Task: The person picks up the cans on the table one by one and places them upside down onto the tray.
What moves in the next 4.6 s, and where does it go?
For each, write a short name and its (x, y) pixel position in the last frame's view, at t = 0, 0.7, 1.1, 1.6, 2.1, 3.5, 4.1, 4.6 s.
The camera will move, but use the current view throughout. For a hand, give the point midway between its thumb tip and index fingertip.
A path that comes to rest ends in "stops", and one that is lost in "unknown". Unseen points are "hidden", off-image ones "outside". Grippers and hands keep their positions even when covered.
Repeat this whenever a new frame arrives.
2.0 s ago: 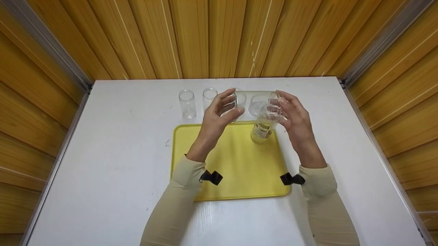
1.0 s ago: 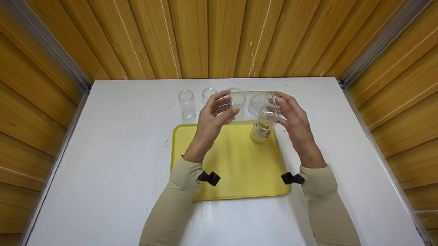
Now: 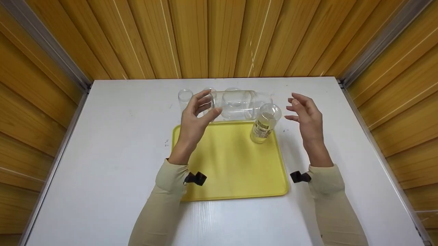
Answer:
wide clear plastic can: hidden (215, 108) (210, 109) (205, 111) (199, 112) (194, 118) (192, 122) (191, 125)

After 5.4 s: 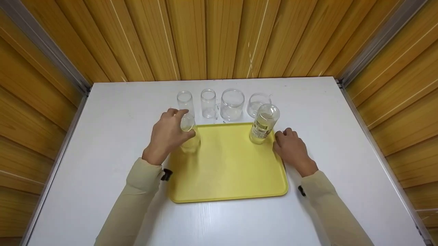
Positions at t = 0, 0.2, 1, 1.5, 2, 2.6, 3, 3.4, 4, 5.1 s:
left hand: (193, 123) (193, 124) (193, 127) (194, 127) (196, 127) (195, 111) (191, 104) (190, 98) stops

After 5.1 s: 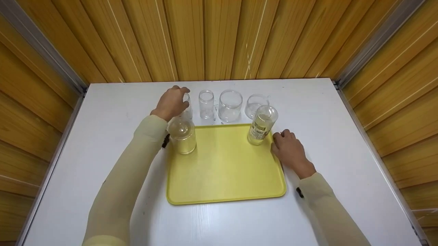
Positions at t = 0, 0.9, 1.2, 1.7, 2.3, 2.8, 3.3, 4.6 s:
left hand: (191, 99) (186, 100) (185, 99) (182, 96) (176, 93) (174, 92) (173, 91) (175, 100)

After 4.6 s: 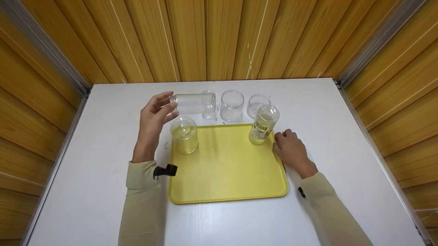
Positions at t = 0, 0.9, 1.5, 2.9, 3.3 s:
slim clear plastic can: (193, 104) (199, 109) (202, 114) (203, 117) (204, 117)
left hand: (177, 100) (182, 108) (184, 113) stops
right hand: (279, 142) (279, 142) (279, 142) (286, 127) (294, 107)

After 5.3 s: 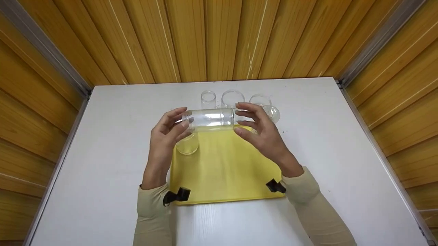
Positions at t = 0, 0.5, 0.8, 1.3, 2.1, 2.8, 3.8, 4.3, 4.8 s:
slim clear plastic can: (209, 120) (210, 121) (212, 122) (215, 121) (228, 124) (239, 131) (251, 140) (259, 148) (268, 155)
left hand: (190, 118) (191, 118) (192, 118) (191, 118) (172, 119) (168, 124) (171, 131) (175, 131) (175, 131)
right hand: (242, 119) (235, 121) (234, 123) (237, 123) (247, 125) (248, 131) (253, 141) (259, 148) (267, 152)

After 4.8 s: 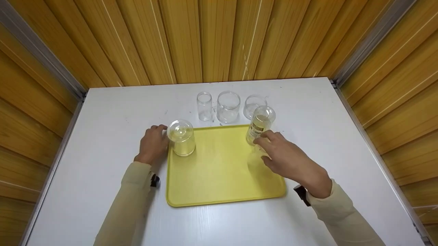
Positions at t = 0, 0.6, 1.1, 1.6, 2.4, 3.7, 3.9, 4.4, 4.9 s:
slim clear plastic can: (264, 156) (269, 160) (271, 164) (271, 165) stops
right hand: (263, 152) (268, 158) (271, 162) (271, 164) (269, 166) (267, 148) (268, 142) (270, 123) (273, 108)

